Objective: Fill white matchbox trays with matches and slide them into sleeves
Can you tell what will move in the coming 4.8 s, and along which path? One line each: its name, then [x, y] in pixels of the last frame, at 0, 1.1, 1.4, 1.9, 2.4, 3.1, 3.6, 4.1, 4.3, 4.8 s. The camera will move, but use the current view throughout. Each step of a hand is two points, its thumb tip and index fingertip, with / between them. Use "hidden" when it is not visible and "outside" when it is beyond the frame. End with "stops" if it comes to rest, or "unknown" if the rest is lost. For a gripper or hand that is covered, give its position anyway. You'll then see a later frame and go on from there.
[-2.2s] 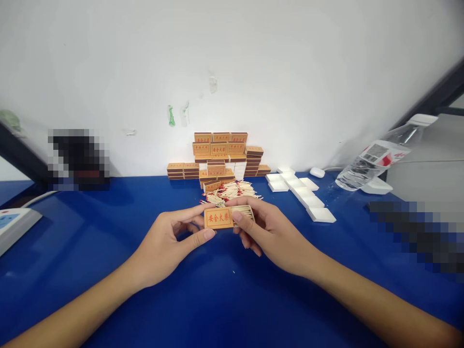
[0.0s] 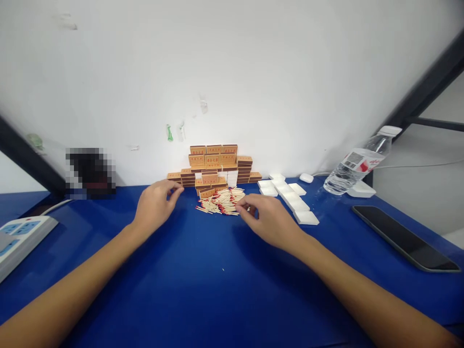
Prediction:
white matchbox tray: [269, 191] [221, 236] [219, 238] [215, 236] [212, 233] [218, 240] [215, 241] stops
bunch of red-tipped matches: hidden hidden hidden [207, 207] [207, 207] [222, 235] [218, 239] [215, 242] stops
left hand: [182, 189]/[181, 191] [214, 252]/[209, 225] [215, 251]/[211, 232] [210, 246]/[205, 237] [207, 241]/[202, 234] [211, 248]/[211, 237] [211, 250]/[207, 239] [215, 251]/[216, 238] [216, 251]/[217, 240] [216, 252]/[214, 242]
right hand: [240, 209]/[239, 216] [221, 243]/[221, 246] [218, 216]/[221, 221] [205, 208]/[211, 204] [207, 208]/[212, 207] [224, 238]/[230, 239] [224, 241]/[221, 234] [225, 240]/[226, 244] [223, 241]/[225, 243] [226, 238]/[226, 240]

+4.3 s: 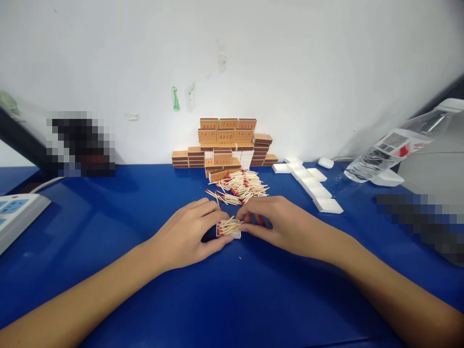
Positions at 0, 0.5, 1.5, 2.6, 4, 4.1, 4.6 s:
right hand: [240, 226]/[242, 228] [242, 223]/[242, 225] [235, 223]/[232, 227] [246, 228]/[236, 230] [237, 221]/[240, 227] [236, 223]/[237, 229] [241, 229]/[235, 234]

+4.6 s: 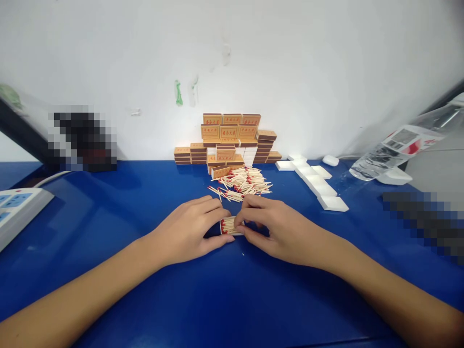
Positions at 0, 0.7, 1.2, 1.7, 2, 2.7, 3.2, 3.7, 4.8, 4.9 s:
small bunch of red-tipped matches: hidden hidden hidden hidden hidden hidden hidden [240, 199] [247, 204] [247, 207]
right hand: [244, 226]/[238, 230] [248, 226]/[241, 228] [248, 225]/[241, 228] [246, 223]/[240, 227] [244, 222]/[239, 225] [234, 225]/[241, 225] [237, 202]/[238, 196] [239, 200]/[246, 201] [251, 205]/[256, 208] [251, 208]/[257, 212]

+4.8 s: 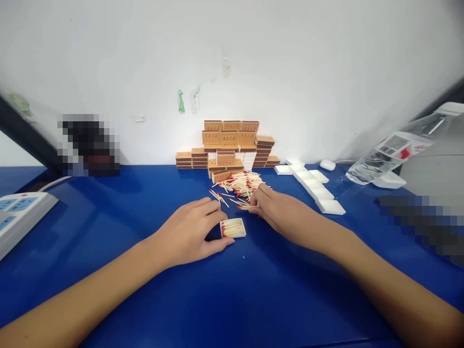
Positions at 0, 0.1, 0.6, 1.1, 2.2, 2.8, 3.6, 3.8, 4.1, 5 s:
small bunch of red-tipped matches: [247, 208] [247, 211] [234, 223] [236, 225] [233, 225] [233, 225] hidden hidden hidden hidden
right hand: [250, 209]/[255, 212] [251, 212]/[256, 216] [243, 220]/[240, 220] [253, 231]/[255, 232] [244, 224]/[248, 230] [240, 223]/[243, 226] [251, 222]/[257, 227] [251, 214]/[254, 217] [245, 215]/[245, 216] [240, 206]/[237, 205]

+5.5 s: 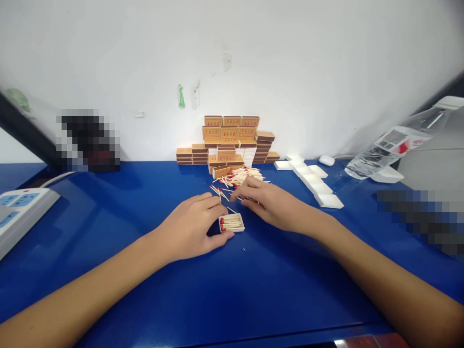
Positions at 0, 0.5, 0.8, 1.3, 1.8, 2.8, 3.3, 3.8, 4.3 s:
red-tipped match: [233, 210] [241, 213] [224, 216] hidden hidden hidden hidden hidden hidden
few red-tipped matches: hidden hidden hidden [214, 193] [236, 206] [231, 222] hidden hidden hidden
left hand: [232, 232]/[228, 221] [224, 232]/[219, 224] stops
right hand: [245, 201]/[234, 207] [243, 207]/[245, 212] [231, 205]/[233, 210] [216, 193]/[223, 197] [246, 203]/[251, 208] [238, 219]/[244, 224] [238, 207]/[241, 207] [247, 204]/[248, 209] [238, 211]/[238, 217]

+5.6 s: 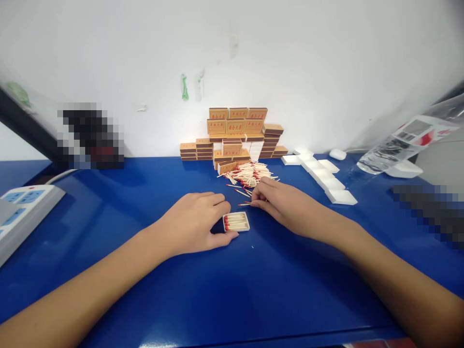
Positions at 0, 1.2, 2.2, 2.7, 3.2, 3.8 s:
red-tipped match: hidden hidden hidden [238, 191] [252, 196] [244, 205]
right hand: [253, 199]/[257, 205] [248, 204]/[248, 210] [243, 193]/[243, 196] [242, 190]/[248, 196] [256, 190]/[260, 194] [248, 205]/[251, 210]

